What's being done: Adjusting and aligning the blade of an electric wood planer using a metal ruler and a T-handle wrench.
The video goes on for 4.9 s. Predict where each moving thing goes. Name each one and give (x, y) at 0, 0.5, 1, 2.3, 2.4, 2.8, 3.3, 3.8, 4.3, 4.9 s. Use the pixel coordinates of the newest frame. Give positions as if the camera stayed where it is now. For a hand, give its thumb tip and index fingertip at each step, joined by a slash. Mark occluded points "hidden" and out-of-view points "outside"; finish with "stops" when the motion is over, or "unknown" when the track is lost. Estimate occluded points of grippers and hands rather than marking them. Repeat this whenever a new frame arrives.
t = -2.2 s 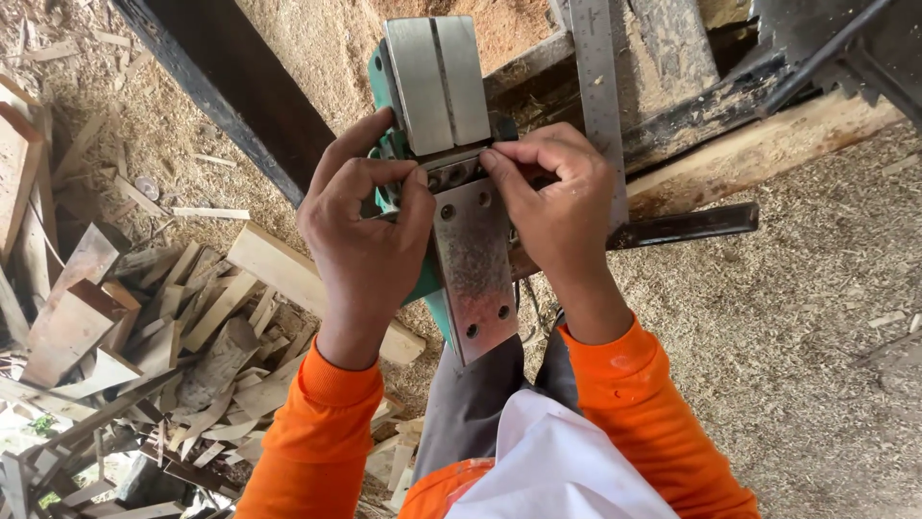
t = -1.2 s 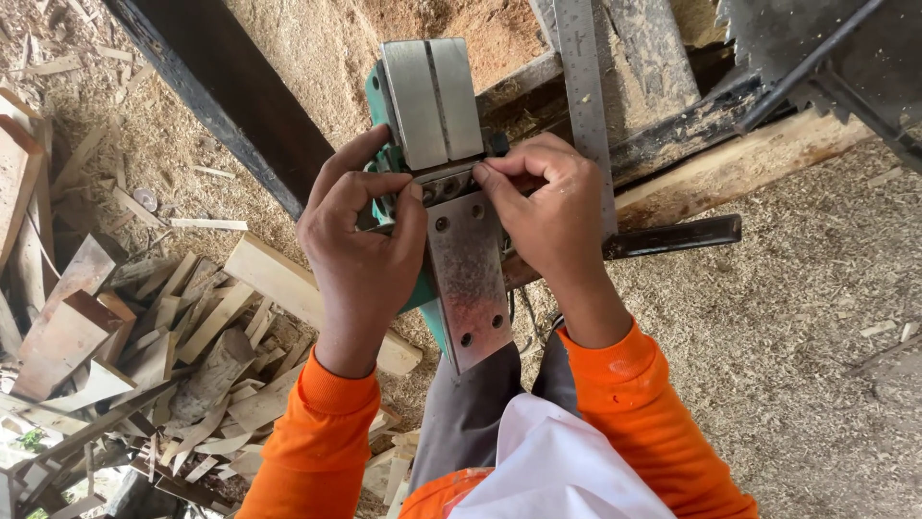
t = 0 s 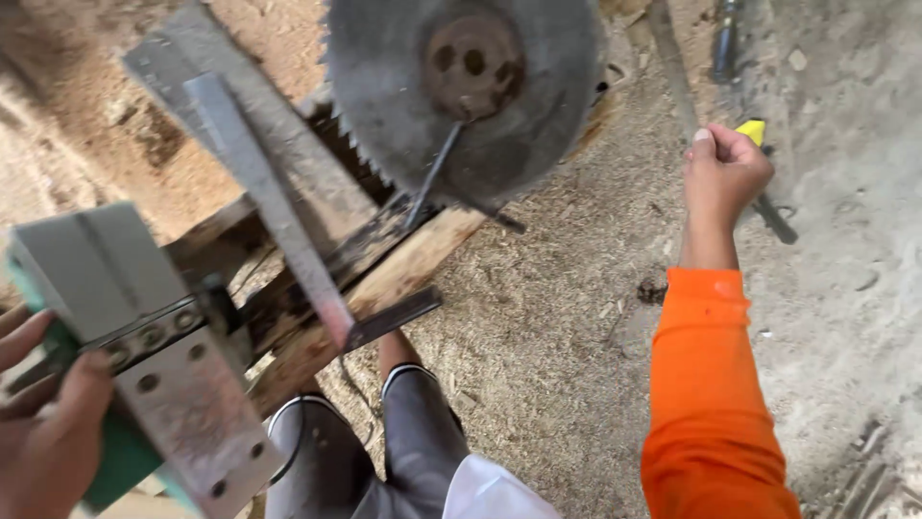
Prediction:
green electric wood planer: (141, 360) (167, 364) (200, 369) (138, 394) (133, 395) (137, 391) (150, 390) (163, 386) (159, 391) (145, 393)
black T-handle wrench: (436, 176) (436, 176) (436, 176) (436, 176) (436, 176) (436, 176) (436, 176) (307, 331) (256, 334) (243, 355)
right hand: (702, 131)/(706, 125) (720, 109)/(718, 94) (545, 195)/(542, 187) (160, 362)/(158, 356) (153, 372)/(143, 357) (150, 356)/(176, 355) (478, 192)/(476, 179) (315, 327)/(314, 308) (267, 320)/(272, 309) (225, 337)/(253, 317)

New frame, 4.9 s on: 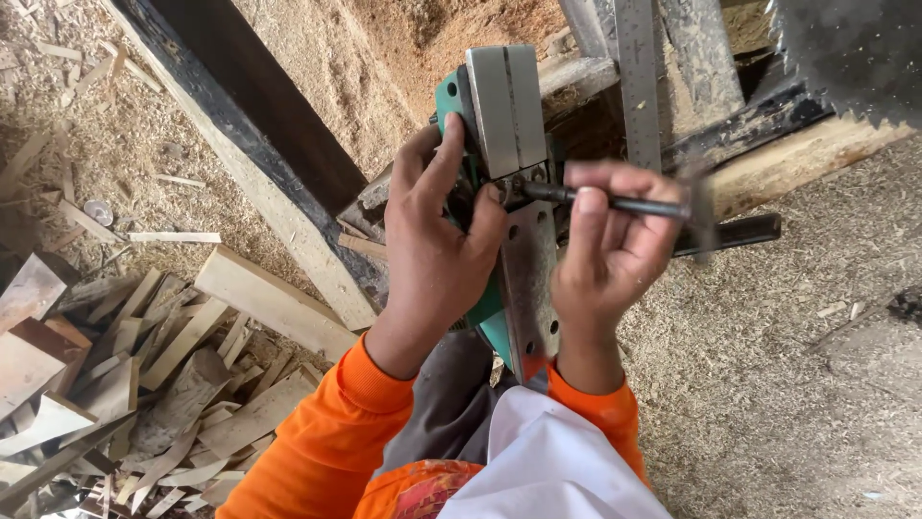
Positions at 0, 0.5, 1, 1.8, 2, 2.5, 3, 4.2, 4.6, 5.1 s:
black T-handle wrench: (627, 203) (614, 216) (623, 204) (624, 193) (626, 190) (620, 199) (623, 190) (663, 192) (628, 195) (622, 183)
right hand: (587, 183)/(623, 172) (589, 177)/(599, 150) (592, 180)/(613, 157) (583, 173)/(601, 167) (584, 178)/(600, 157) (573, 178)/(597, 155) (578, 183)/(600, 159) (647, 178)/(648, 163) (609, 188)/(612, 165) (578, 187)/(599, 153)

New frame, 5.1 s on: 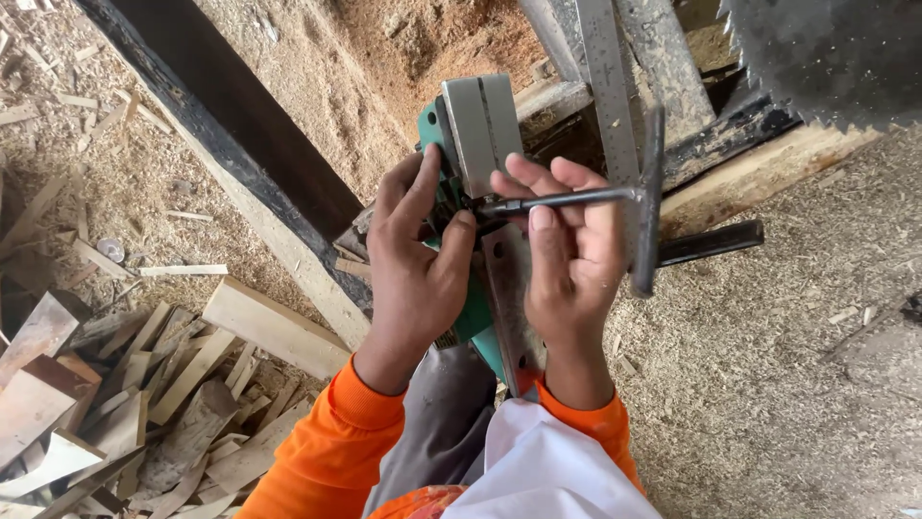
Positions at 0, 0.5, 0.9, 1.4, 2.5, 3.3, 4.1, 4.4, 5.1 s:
green electric wood planer: (491, 231) (491, 225) (494, 226) (494, 226) (493, 243) (508, 265) (502, 248) (505, 241) (510, 231)
black T-handle wrench: (582, 199) (629, 195) (609, 202) (617, 199) outside stops
metal square ruler with black handle: (612, 112) (612, 112) (612, 112) (612, 112) (614, 105) (608, 176) (825, 105) (823, 66) (845, 108)
left hand: (463, 214)/(433, 143) (468, 215)/(433, 145) (466, 212)/(431, 143) (465, 216)/(429, 146) (475, 222)/(433, 152) (511, 241)/(463, 181) (481, 223)/(449, 163) (481, 222)/(449, 155) (485, 214)/(453, 150)
right hand: (541, 204)/(558, 171) (592, 189)/(613, 176) (568, 195)/(586, 181) (583, 194)/(592, 169) (618, 219)/(648, 199) (575, 198)/(593, 190) (569, 205)/(602, 199) (538, 199)/(565, 184) (604, 184)/(629, 194)

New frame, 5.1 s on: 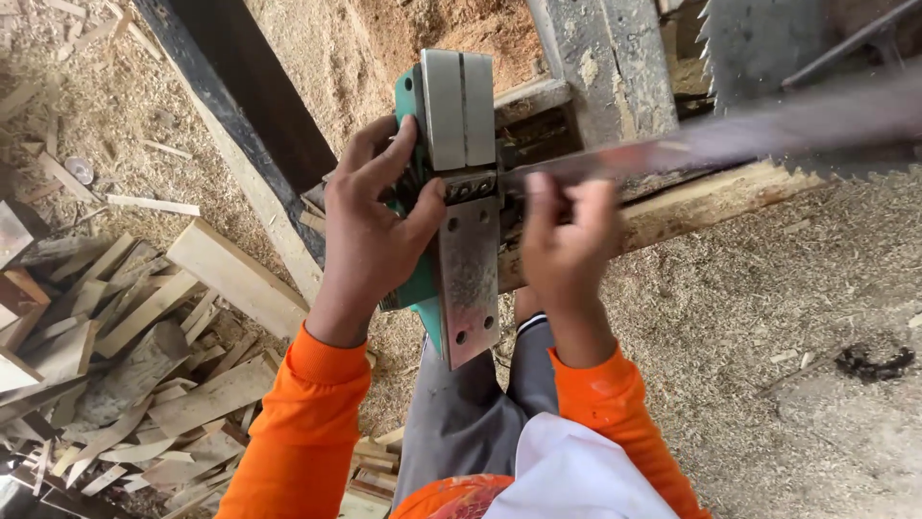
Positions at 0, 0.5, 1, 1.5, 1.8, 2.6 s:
green electric wood planer: (455, 206) (457, 206) (475, 192) stops
metal square ruler with black handle: (764, 130) (676, 108) (545, 270) (544, 276) (775, 220) (745, 94)
left hand: (433, 186)/(410, 117) (428, 200)/(405, 124) (459, 218)/(446, 170) (463, 229)/(457, 177) (461, 231)/(454, 174) (462, 231)/(455, 166)
right hand: (552, 176)/(575, 191) (589, 253)/(622, 203) (577, 388)/(580, 301) (584, 389)/(591, 305) (601, 299)/(619, 276) (518, 168)/(544, 184)

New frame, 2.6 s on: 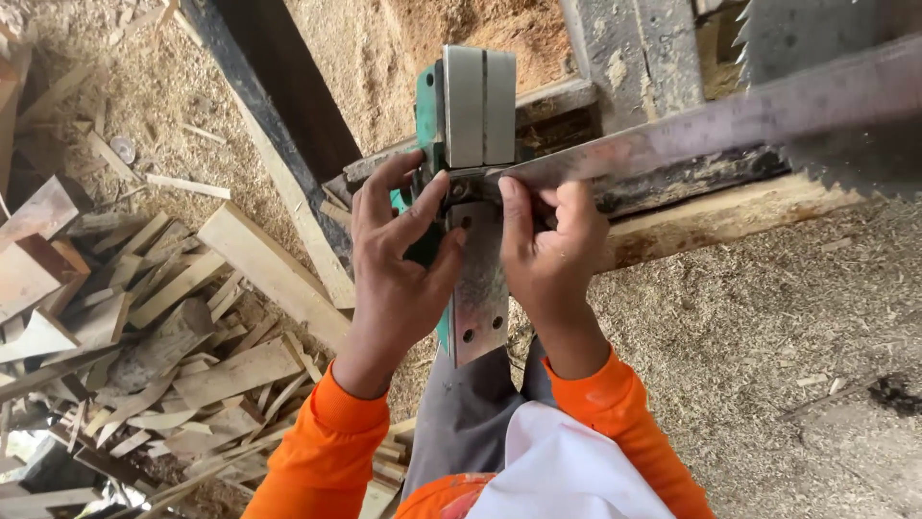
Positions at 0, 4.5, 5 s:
left hand: (456, 241)/(450, 178) outside outside

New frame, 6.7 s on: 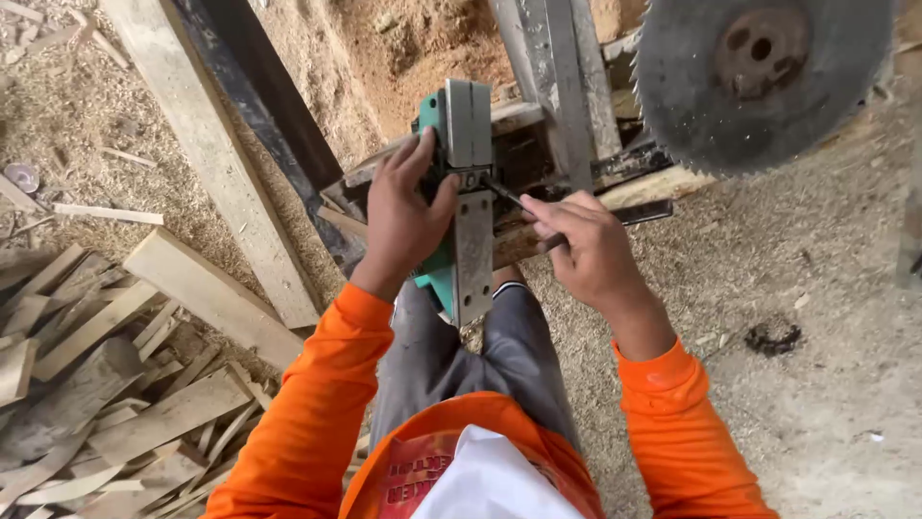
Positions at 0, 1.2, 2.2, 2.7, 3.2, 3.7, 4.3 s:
black T-handle wrench: (527, 211) (526, 196) (508, 200) (517, 212) (541, 216) (759, 97) hidden
metal square ruler with black handle: (571, 101) (571, 101) (571, 101) (571, 101) (571, 101) (571, 101) (571, 123)
right hand: (550, 224)/(527, 195) (560, 220)/(518, 189) (531, 217)/(501, 194) (520, 224)/(502, 193) (580, 204)/(539, 194) (761, 120)/(778, 63) (567, 200)/(592, 197)

